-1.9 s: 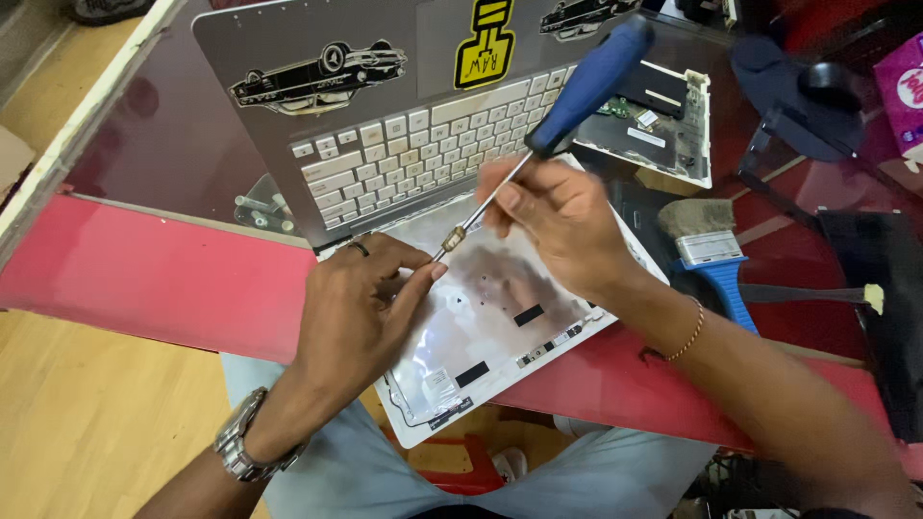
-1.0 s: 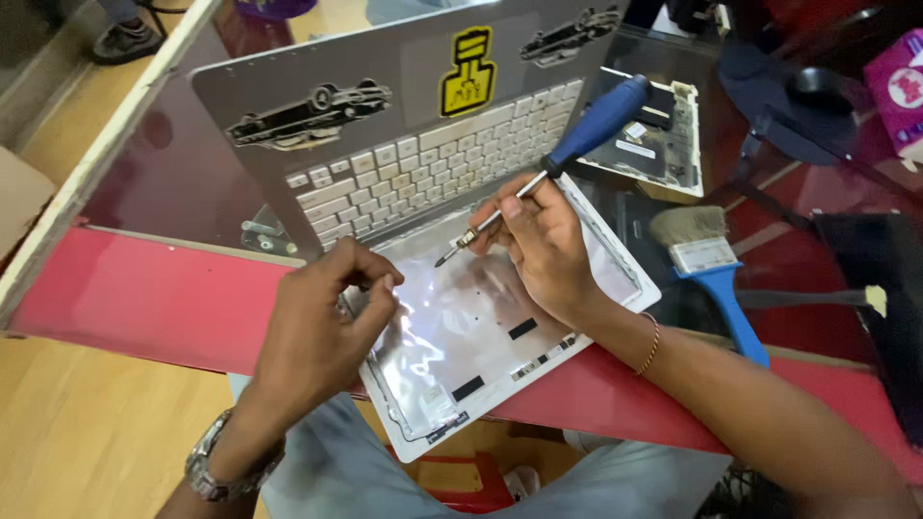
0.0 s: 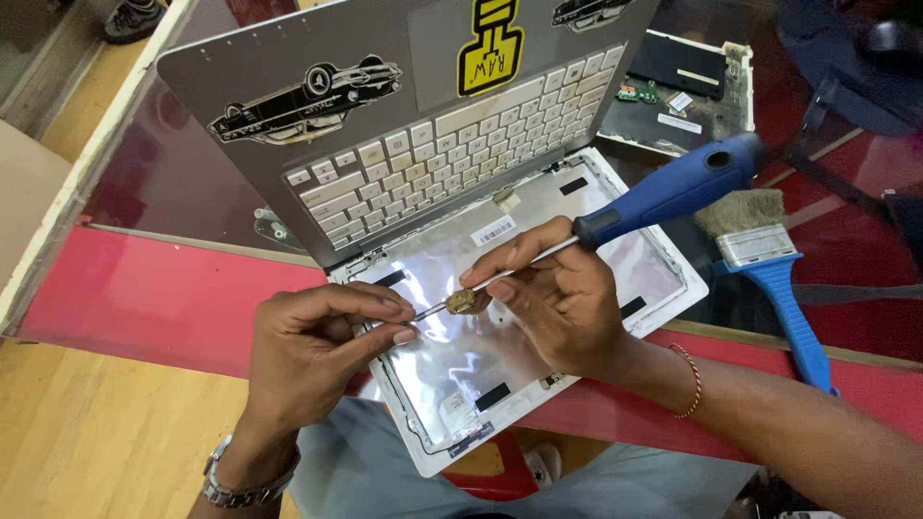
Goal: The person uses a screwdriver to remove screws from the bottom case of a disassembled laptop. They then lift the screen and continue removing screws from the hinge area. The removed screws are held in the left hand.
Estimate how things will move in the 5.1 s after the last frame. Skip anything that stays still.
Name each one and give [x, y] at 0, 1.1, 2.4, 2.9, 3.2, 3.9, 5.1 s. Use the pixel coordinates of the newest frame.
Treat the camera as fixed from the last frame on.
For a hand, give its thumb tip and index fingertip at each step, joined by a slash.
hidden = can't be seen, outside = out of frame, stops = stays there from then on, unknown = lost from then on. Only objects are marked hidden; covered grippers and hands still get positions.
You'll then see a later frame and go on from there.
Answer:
blue-handled screwdriver: [603, 226] [588, 260] [435, 202] [436, 185] [435, 186] [431, 197] [384, 193]
left hand: [407, 334]/[394, 315] [418, 326]/[408, 310] [347, 333]/[322, 294] [337, 328]/[320, 294] stops
right hand: [497, 288]/[512, 270] [485, 305]/[496, 287] [362, 253]/[365, 240] [366, 243]/[372, 228] [366, 243]/[372, 228] [360, 250]/[365, 237] [309, 258]/[327, 262]

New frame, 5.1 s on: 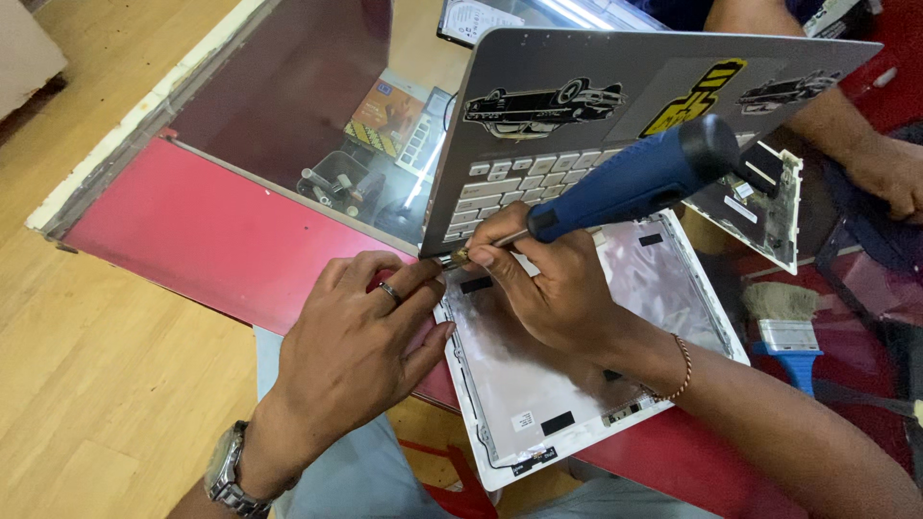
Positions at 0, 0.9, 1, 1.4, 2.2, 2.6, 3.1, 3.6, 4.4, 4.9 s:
blue-handled screwdriver: [574, 209] [587, 200] [588, 201] [589, 214] [573, 212] [571, 182] [563, 185] [587, 287] [608, 255] [618, 225]
left hand: [451, 323]/[443, 284] [454, 327]/[443, 288] [454, 327]/[443, 288] [454, 328]/[443, 288] [454, 330]/[443, 292] [455, 330]/[439, 298] [454, 333]/[441, 291] [454, 334]/[437, 292] [456, 330]/[442, 289] [437, 292]/[434, 264]
right hand: [480, 250]/[477, 255] [499, 236]/[489, 245] [496, 239]/[489, 246] [493, 246]/[487, 252] [457, 256]/[481, 254] [472, 244]/[468, 224] [478, 242]/[471, 240] [498, 290]/[482, 281] [511, 271]/[503, 256] [516, 245]/[522, 240]

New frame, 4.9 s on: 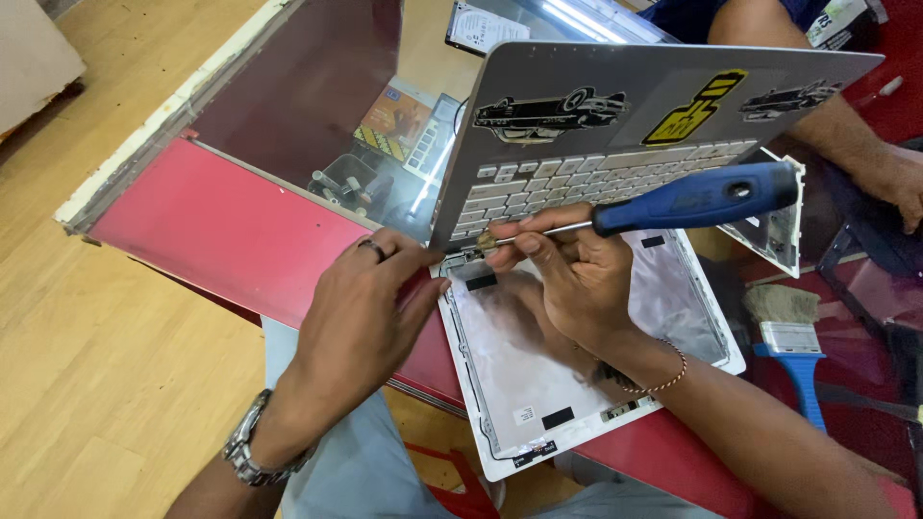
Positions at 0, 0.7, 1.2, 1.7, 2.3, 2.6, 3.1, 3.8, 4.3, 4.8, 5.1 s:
blue-handled screwdriver: [620, 218] [627, 216] [622, 232] [606, 237] [594, 231] [596, 227] [594, 229] [592, 234] [567, 200] [565, 194] [620, 210]
right hand: [522, 236]/[527, 233] [533, 237]/[532, 229] [525, 251]/[523, 241] [508, 250]/[507, 244] [505, 248]/[497, 242] [507, 246]/[500, 239] [502, 247]/[497, 242] [504, 250]/[496, 243] [479, 240]/[485, 236] [461, 230]/[470, 232] [512, 240]/[521, 234]

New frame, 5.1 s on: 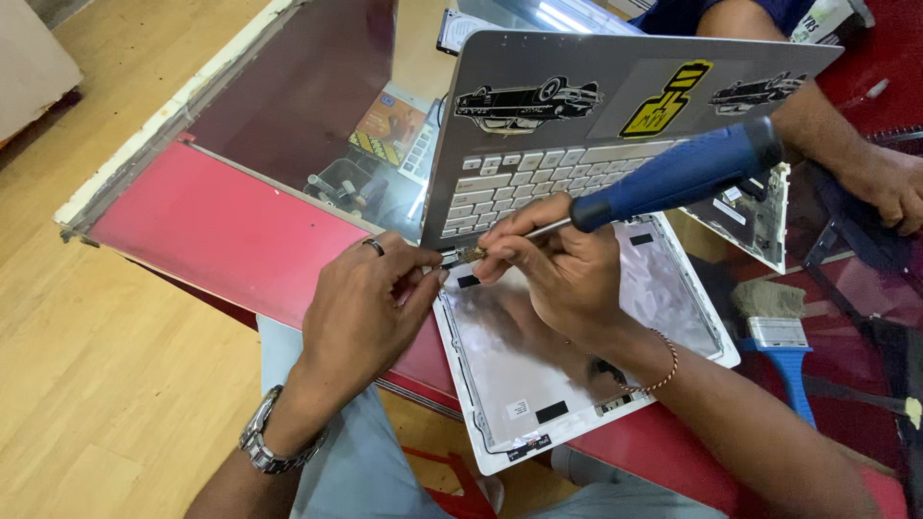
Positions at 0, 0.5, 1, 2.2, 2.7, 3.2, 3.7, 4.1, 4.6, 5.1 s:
blue-handled screwdriver: [600, 208] [596, 197] [582, 186] [554, 198] [542, 210] [514, 229] [597, 206] [591, 206] [575, 207] [573, 209]
right hand: [497, 239]/[506, 233] [506, 230]/[508, 224] [493, 231]/[490, 208] [482, 235]/[478, 218] [456, 248]/[472, 240] [434, 252]/[457, 255] [485, 240]/[498, 235] [488, 234]/[500, 230] [479, 233]/[487, 233] [481, 238]/[487, 236]

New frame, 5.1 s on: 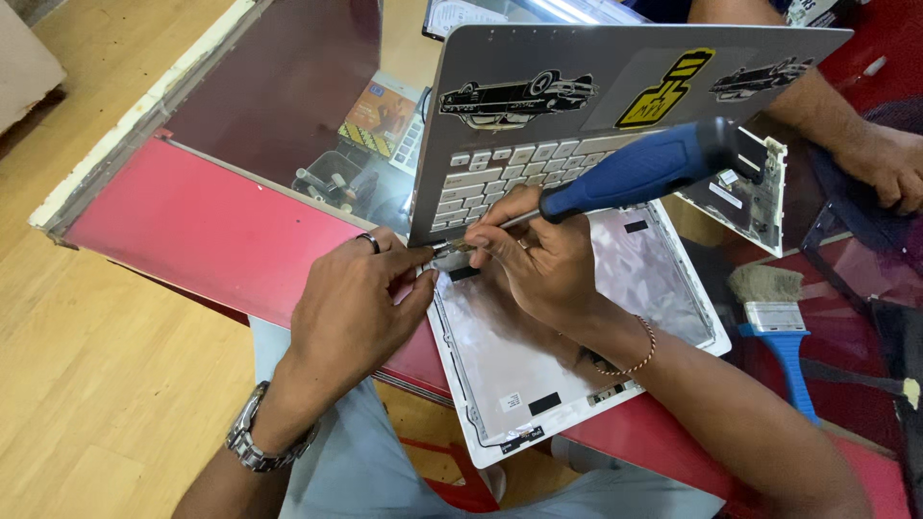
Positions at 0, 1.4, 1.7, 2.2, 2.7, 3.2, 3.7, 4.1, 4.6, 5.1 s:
blue-handled screwdriver: [570, 199] [579, 225] [581, 229] [580, 233] [581, 230] [581, 225] [580, 201] [577, 199] [578, 195] [577, 188]
right hand: [476, 230]/[482, 228] [480, 241]/[483, 242] [482, 244]/[485, 242] [478, 246]/[485, 248] [481, 246]/[484, 247] [479, 240]/[483, 244] [484, 227]/[491, 230] [483, 223]/[489, 225] [481, 221]/[493, 225] [487, 216]/[495, 220]

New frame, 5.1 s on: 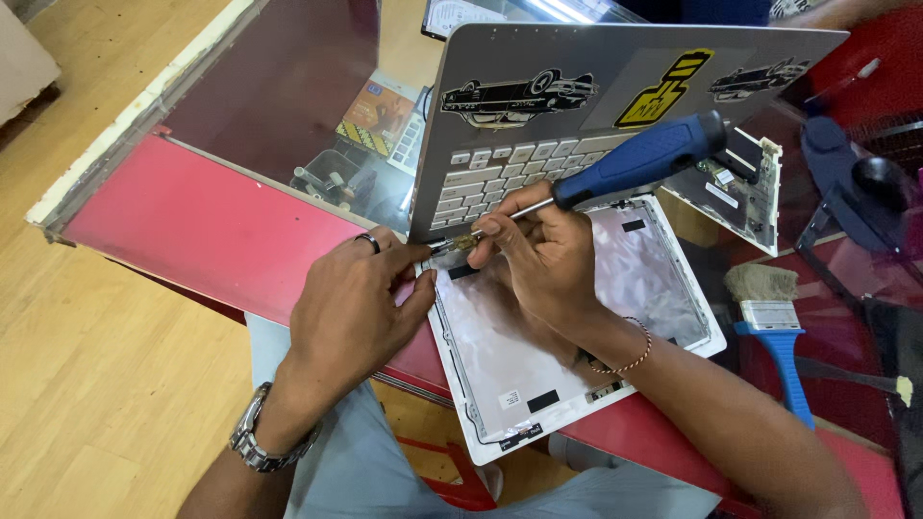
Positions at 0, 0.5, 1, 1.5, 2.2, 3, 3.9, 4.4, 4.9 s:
blue-handled screwdriver: [577, 189] [578, 193] [580, 187] [577, 188] [572, 197] [543, 216] [562, 203] [582, 213] [585, 211]
right hand: [487, 217]/[495, 220] [483, 221]/[491, 223] [492, 213]/[497, 214] [486, 219]/[489, 222] [477, 225]/[486, 224] [451, 235]/[463, 230] [468, 229]/[478, 226] [471, 240]/[481, 234] [475, 240]/[488, 232]

